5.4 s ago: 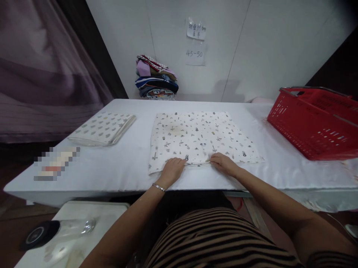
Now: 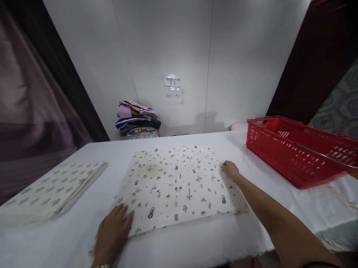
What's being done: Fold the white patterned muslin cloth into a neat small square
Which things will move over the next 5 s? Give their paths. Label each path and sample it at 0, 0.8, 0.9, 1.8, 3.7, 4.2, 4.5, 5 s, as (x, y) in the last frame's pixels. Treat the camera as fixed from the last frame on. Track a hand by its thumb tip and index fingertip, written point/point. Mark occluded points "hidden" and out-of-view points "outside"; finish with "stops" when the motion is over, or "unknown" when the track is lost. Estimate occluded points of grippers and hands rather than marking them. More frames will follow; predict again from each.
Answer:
white patterned muslin cloth: (176, 182) (176, 182) (175, 181) (166, 189) (169, 208) (171, 91) (189, 142) (185, 173)
left hand: (130, 216)/(130, 209) (130, 214)/(129, 208) (130, 213)/(127, 208) (97, 208)/(87, 207) (130, 175)/(134, 177) (102, 60)/(102, 58) (134, 148)/(138, 145) (134, 210)/(141, 205)
right hand: (223, 166)/(223, 166) (224, 170)/(227, 173) (224, 171)/(228, 174) (221, 220)/(219, 222) (226, 170)/(227, 167) (240, 77)/(228, 78) (231, 139)/(233, 137) (234, 200)/(239, 196)

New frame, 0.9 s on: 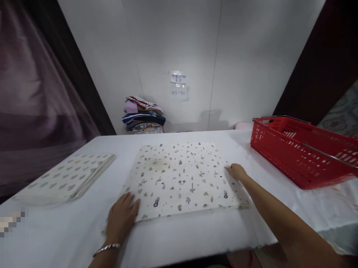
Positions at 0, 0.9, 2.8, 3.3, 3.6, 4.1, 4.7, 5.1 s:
white patterned muslin cloth: (179, 175) (171, 181) (174, 198) (179, 87) (194, 138) (189, 167) (190, 175) (189, 176)
left hand: (136, 202)/(134, 197) (107, 194)/(98, 193) (139, 166)/(142, 167) (115, 55)/(115, 52) (141, 141)/(145, 138) (140, 199)/(147, 194) (143, 222)/(150, 206) (163, 225)/(167, 217)
right hand: (227, 168)/(231, 171) (223, 213)/(221, 215) (229, 166)/(231, 164) (249, 74)/(237, 75) (236, 136)/(238, 135) (236, 195)/(241, 192) (241, 208)/(242, 200) (214, 218)/(208, 213)

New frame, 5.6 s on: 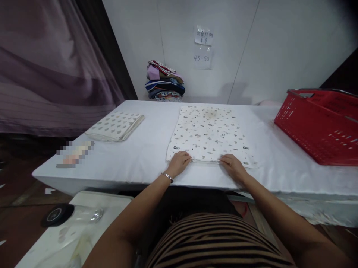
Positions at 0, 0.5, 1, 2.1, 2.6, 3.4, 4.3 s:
left hand: (191, 159)/(192, 161) (191, 159)/(193, 160) (192, 161)/(193, 161) (193, 160)/(194, 162) (193, 160)/(194, 161) (203, 161)/(203, 162) (211, 161)/(211, 162)

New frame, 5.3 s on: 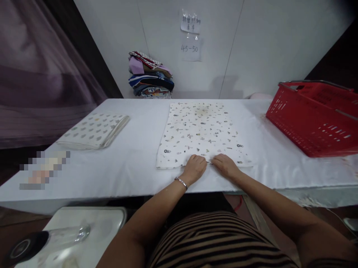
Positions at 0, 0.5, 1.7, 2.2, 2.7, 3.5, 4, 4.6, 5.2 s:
left hand: (205, 164)/(204, 166) (197, 163)/(199, 165) (199, 166)/(198, 165) (196, 163)/(198, 165) (196, 164)/(198, 165) (199, 165)/(200, 165) (199, 166)/(201, 168) (198, 166)/(200, 167) (204, 166)/(203, 168)

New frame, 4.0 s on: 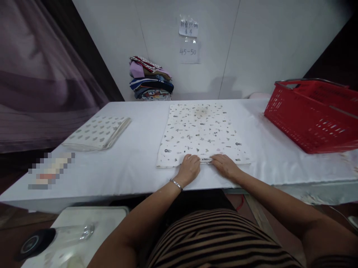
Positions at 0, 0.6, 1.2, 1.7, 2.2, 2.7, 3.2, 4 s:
right hand: (214, 165)/(210, 164) (213, 163)/(208, 160) (212, 163)/(208, 160) (208, 163)/(204, 161) (227, 161)/(222, 157) (256, 160)/(253, 162) (245, 157)/(250, 163) (248, 157)/(252, 161)

